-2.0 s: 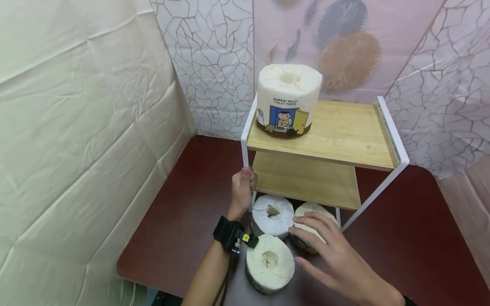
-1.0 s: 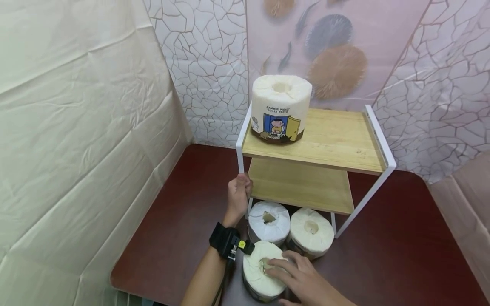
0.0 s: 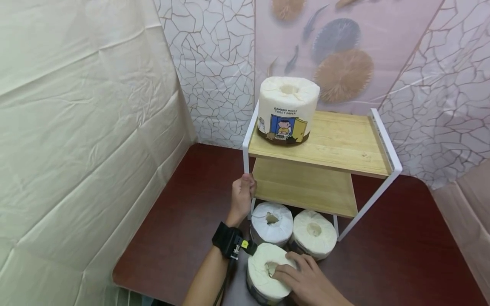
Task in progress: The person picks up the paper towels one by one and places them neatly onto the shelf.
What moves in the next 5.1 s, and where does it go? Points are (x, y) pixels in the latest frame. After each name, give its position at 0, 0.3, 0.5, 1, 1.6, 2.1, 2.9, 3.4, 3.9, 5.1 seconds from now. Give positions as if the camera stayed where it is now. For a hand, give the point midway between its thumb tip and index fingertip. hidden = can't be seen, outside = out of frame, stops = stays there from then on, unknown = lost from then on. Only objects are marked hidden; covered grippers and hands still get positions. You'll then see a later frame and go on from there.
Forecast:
cream toilet paper roll with cartoon wrapper: (271, 274) (277, 276) (282, 274) (296, 259) (303, 238) (289, 209) (281, 183) (274, 175) (274, 172) (273, 171)
right hand: (284, 276) (288, 282) (296, 277) (311, 265) (319, 246) (302, 215) (291, 187) (282, 174) (284, 167) (284, 168)

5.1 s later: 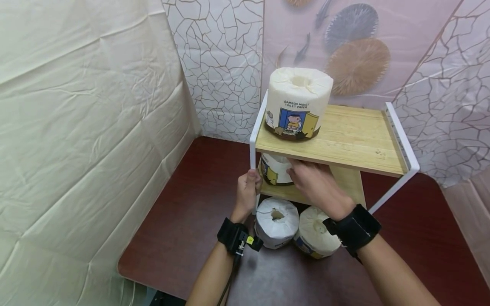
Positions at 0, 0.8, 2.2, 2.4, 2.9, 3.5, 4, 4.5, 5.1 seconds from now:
right hand: (292, 164) (304, 156) (290, 161) (289, 163) (297, 160) (292, 163) (288, 162) (300, 159) (301, 169)

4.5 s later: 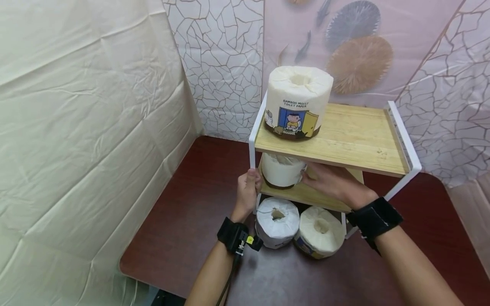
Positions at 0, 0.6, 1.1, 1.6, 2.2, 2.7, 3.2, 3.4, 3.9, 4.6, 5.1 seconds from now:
right hand: (300, 159) (302, 168) (290, 166) (295, 163) (299, 163) (300, 157) (296, 172) (292, 167) (301, 164) (296, 165) (292, 167)

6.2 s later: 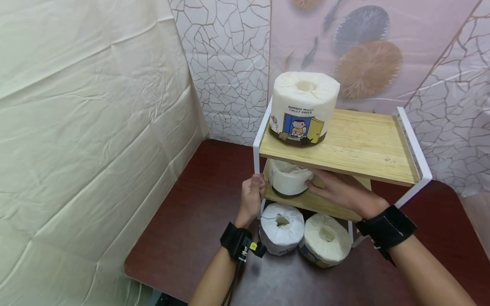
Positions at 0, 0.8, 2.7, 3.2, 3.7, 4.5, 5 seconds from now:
right hand: (303, 170) (302, 172) (309, 170) (302, 171) (312, 165) (310, 163) (304, 163)

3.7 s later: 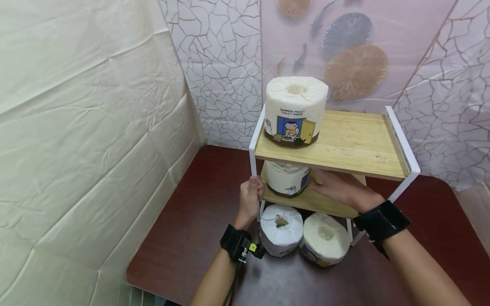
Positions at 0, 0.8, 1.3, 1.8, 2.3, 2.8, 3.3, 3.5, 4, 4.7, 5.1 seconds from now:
right hand: (306, 165) (304, 163) (297, 163) (301, 163) (299, 160) (300, 159) (302, 164) (304, 166) (301, 161) (294, 158) (292, 159)

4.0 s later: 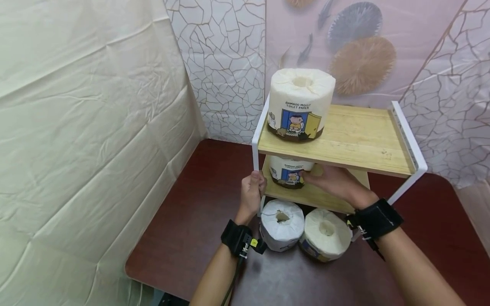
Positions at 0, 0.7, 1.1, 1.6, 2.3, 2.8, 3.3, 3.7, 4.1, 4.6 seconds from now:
right hand: (304, 157) (297, 154) (295, 154) (297, 155) (322, 176) (334, 181) (355, 190) (390, 195) (416, 192) (395, 190)

